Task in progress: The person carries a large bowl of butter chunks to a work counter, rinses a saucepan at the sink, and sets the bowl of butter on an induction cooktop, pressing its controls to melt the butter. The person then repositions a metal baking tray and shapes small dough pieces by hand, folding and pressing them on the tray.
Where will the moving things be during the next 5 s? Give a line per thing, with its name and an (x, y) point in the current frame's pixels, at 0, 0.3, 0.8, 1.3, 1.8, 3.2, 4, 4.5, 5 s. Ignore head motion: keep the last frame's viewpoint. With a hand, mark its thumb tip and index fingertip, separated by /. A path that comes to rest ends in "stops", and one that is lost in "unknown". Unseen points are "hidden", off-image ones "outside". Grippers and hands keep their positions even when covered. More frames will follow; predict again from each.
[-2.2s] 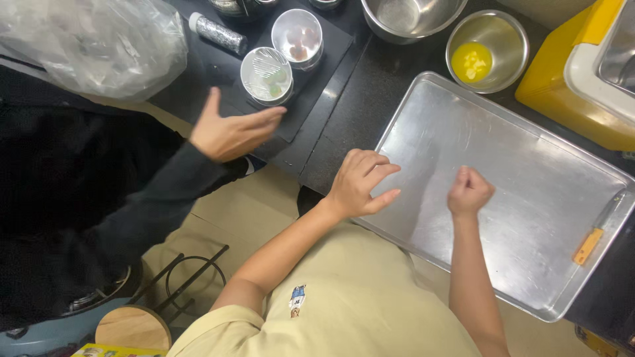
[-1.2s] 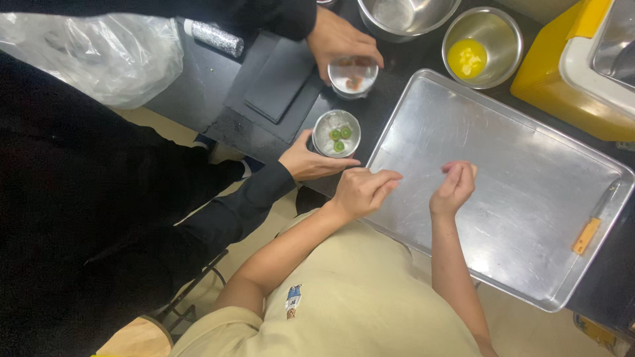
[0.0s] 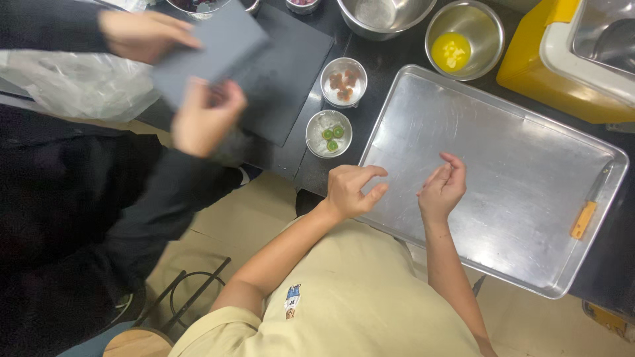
steel pot of red and grey tart molds: (203, 6) (203, 6) outside outside (388, 71) (574, 165) stops
thin black-handled pastry brush: hidden hidden (218, 1) outside hidden (507, 224) (498, 211) stops
left hand: (385, 181)/(384, 174) (327, 131)/(327, 119) outside/(192, 10) outside (333, 41)/(332, 47) (452, 170)/(444, 172) (292, 92)/(292, 85) (185, 0)/outside outside
right hand: (446, 164)/(440, 157) (436, 164)/(422, 173) (420, 170)/(413, 179) (354, 105)/(356, 105) (390, 69)/(397, 56) (505, 227)/(512, 220) (385, 170)/(397, 151) (384, 171)/(400, 151) (385, 169)/(400, 146)

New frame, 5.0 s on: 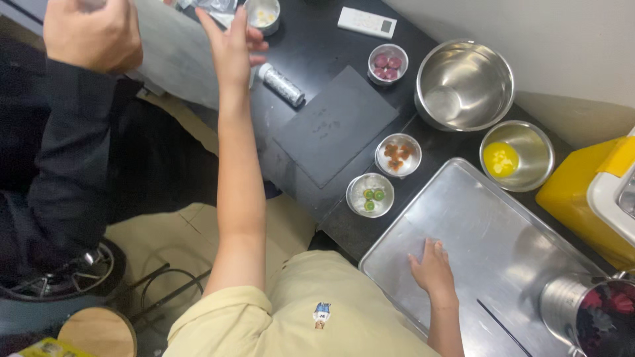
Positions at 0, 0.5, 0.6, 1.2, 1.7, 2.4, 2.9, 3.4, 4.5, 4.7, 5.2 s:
zip bag with yellow label and red edges: hidden hidden hidden outside outside outside (150, 34) (331, 129) (468, 305) (468, 303) (468, 296)
clear plastic package of pale sheets: hidden hidden hidden hidden hidden hidden hidden hidden (550, 109) (558, 142) (551, 183)
right hand: (410, 255)/(430, 238) (411, 254)/(430, 235) (411, 254)/(431, 235) (412, 256)/(430, 237) (411, 257)/(430, 238) (413, 258)/(431, 240) (408, 267)/(424, 251) (508, 295)/(495, 260) (461, 322)/(462, 320) (467, 324)/(461, 322) (471, 319)/(468, 321)

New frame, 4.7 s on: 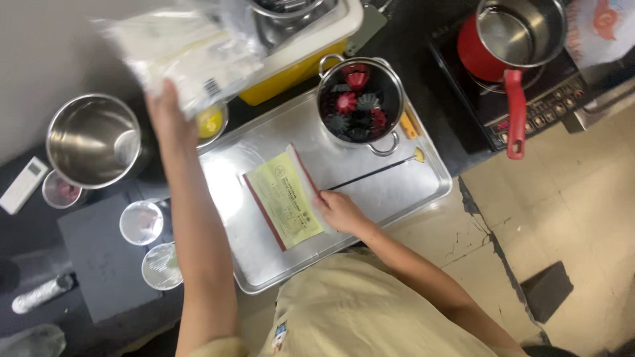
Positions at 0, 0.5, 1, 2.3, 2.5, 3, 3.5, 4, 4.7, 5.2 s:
zip bag with yellow label and red edges: (285, 197) (288, 191) (263, 180) (302, 179) (298, 197) (311, 205) (233, 184) (245, 181) (260, 173) (260, 173)
clear plastic package of pale sheets: (184, 55) (240, 66) (243, 82) (243, 82) (243, 82) hidden hidden hidden hidden hidden
stack of round dough wrappers: hidden hidden hidden hidden hidden hidden (323, 160) (316, 161) (304, 187) (317, 195)
left hand: (164, 77)/(154, 62) (184, 71)/(175, 71) (280, 191)/(284, 202) (338, 223)/(328, 223) (335, 224)/(326, 221) (281, 207)/(278, 204) (207, 208)/(210, 202) (224, 199)/(207, 201) (291, 191)/(298, 175) (308, 187)/(320, 189)
right hand: (316, 199)/(319, 200) (320, 191)/(322, 193) (288, 203)/(298, 205) (302, 186)/(298, 176) (292, 197)/(287, 186) (288, 213)/(281, 200) (320, 162)/(319, 148) (315, 162)/(315, 147) (314, 183)/(315, 177) (325, 185)/(326, 179)

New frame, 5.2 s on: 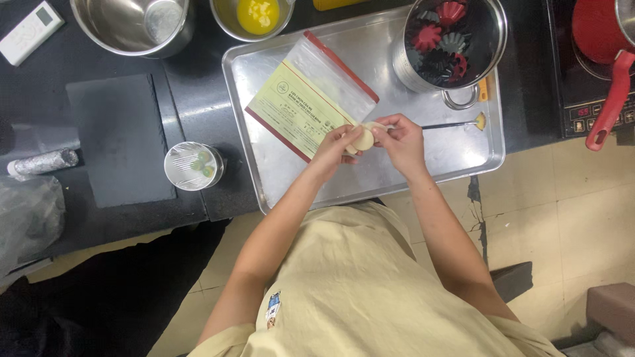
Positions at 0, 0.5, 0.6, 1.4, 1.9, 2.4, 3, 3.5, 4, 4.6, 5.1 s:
stack of round dough wrappers: (362, 138) (359, 143) (360, 141) (355, 126) (351, 126) (351, 126) (351, 127) (351, 131) (351, 124) (352, 132) (335, 134)
left hand: (356, 126)/(364, 133) (354, 124)/(367, 130) (354, 124)/(368, 128) (352, 124)/(358, 114) (365, 139)/(360, 108) (361, 139)/(359, 110) (364, 140)/(360, 112) (358, 144)/(359, 120) (369, 133)/(359, 117) (360, 141)/(356, 125) (338, 140)/(347, 124)
right hand: (376, 129)/(378, 124) (375, 133)/(377, 128) (376, 132)/(379, 128) (362, 141)/(367, 129) (372, 139)/(371, 130) (370, 138)/(373, 131) (372, 139)/(373, 131) (375, 141)/(375, 134) (371, 137)/(369, 127) (370, 139)/(368, 134) (401, 121)/(398, 117)

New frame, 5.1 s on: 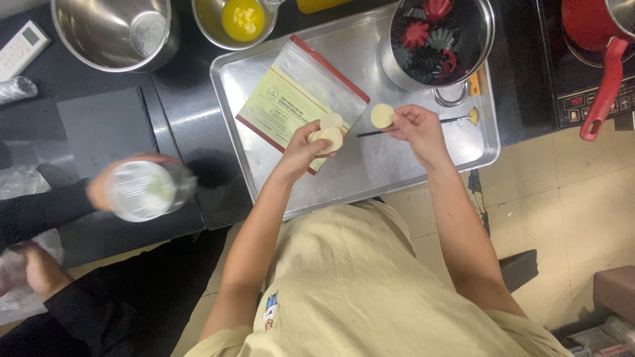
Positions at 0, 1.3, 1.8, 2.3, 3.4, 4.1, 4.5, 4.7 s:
zip bag with yellow label and red edges: (302, 102) (302, 102) (302, 102) (296, 120) (314, 156) (193, 138) (187, 143) (187, 143)
stack of round dough wrappers: (326, 136) (341, 137) (347, 132) (369, 95) hidden hidden hidden hidden
round pale dough wrapper: (382, 116) (370, 116) (370, 116) (370, 116) (370, 116) (370, 116) (368, 120) (361, 119)
left hand: (329, 142)/(338, 125) (334, 128)/(343, 128) (335, 101)/(348, 106) (319, 98)/(324, 79) (338, 191)/(333, 182) (203, 113)/(191, 117) (246, 111)/(233, 97) (318, 121)/(316, 109)
right hand: (392, 119)/(390, 115) (349, 146)/(356, 115) (348, 140)/(346, 118) (371, 98)/(374, 87) (333, 166)/(324, 154) (377, 110)/(381, 94) (366, 127)/(372, 111) (353, 127)/(353, 114)

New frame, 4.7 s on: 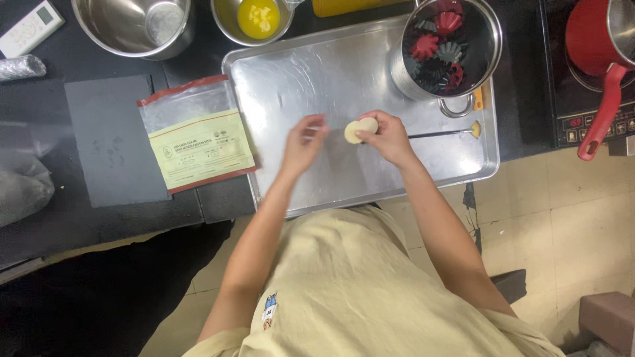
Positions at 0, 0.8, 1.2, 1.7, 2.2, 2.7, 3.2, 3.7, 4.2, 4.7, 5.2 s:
round pale dough wrapper: (366, 126) (376, 152) (361, 149) (361, 156) (361, 155) (355, 151) (351, 138) stops
round pale dough wrapper: (353, 133) (325, 169) (324, 185) (328, 194) (336, 197) (337, 189) (338, 170) (334, 165) (341, 170) (339, 171) (333, 168)
left hand: (324, 126)/(322, 113) (359, 166)/(360, 160) (361, 168)/(361, 162) (368, 175)/(364, 165) (367, 176)/(364, 166) (363, 172)/(359, 162) (359, 156)/(355, 148) (358, 154)/(352, 148) (356, 159)/(352, 152) stops
right hand: (357, 134)/(358, 121) (381, 151)/(387, 130) (369, 165)/(380, 157) (374, 173)/(380, 161) (378, 169)/(382, 159) (373, 161)/(372, 153) (368, 148)/(367, 141) (366, 147)/(365, 141) (366, 150)/(367, 144) stops

